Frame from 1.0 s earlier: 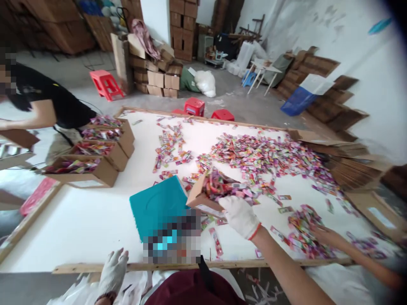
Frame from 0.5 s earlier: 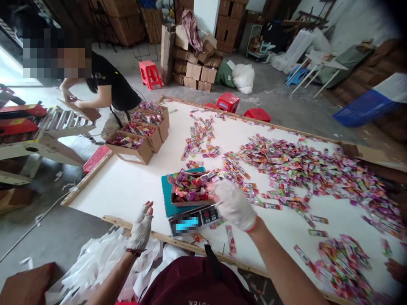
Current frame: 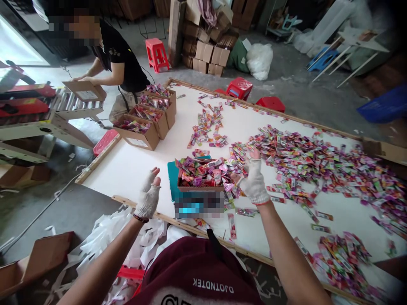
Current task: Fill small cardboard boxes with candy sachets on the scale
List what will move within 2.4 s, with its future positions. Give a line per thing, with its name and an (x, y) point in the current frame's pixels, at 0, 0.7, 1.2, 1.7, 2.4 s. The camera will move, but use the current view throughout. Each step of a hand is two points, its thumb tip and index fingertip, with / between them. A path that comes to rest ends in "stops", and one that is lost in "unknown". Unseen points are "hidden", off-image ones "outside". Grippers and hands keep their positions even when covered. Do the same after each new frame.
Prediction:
left hand: (159, 178)/(159, 170) (201, 189)/(202, 183) (152, 174)/(155, 170) (149, 182)/(152, 177) (160, 177)/(163, 174)
right hand: (230, 174)/(249, 150) (271, 161)/(266, 161) (238, 175)/(240, 161) (214, 176)/(208, 170) (264, 183)/(260, 171)

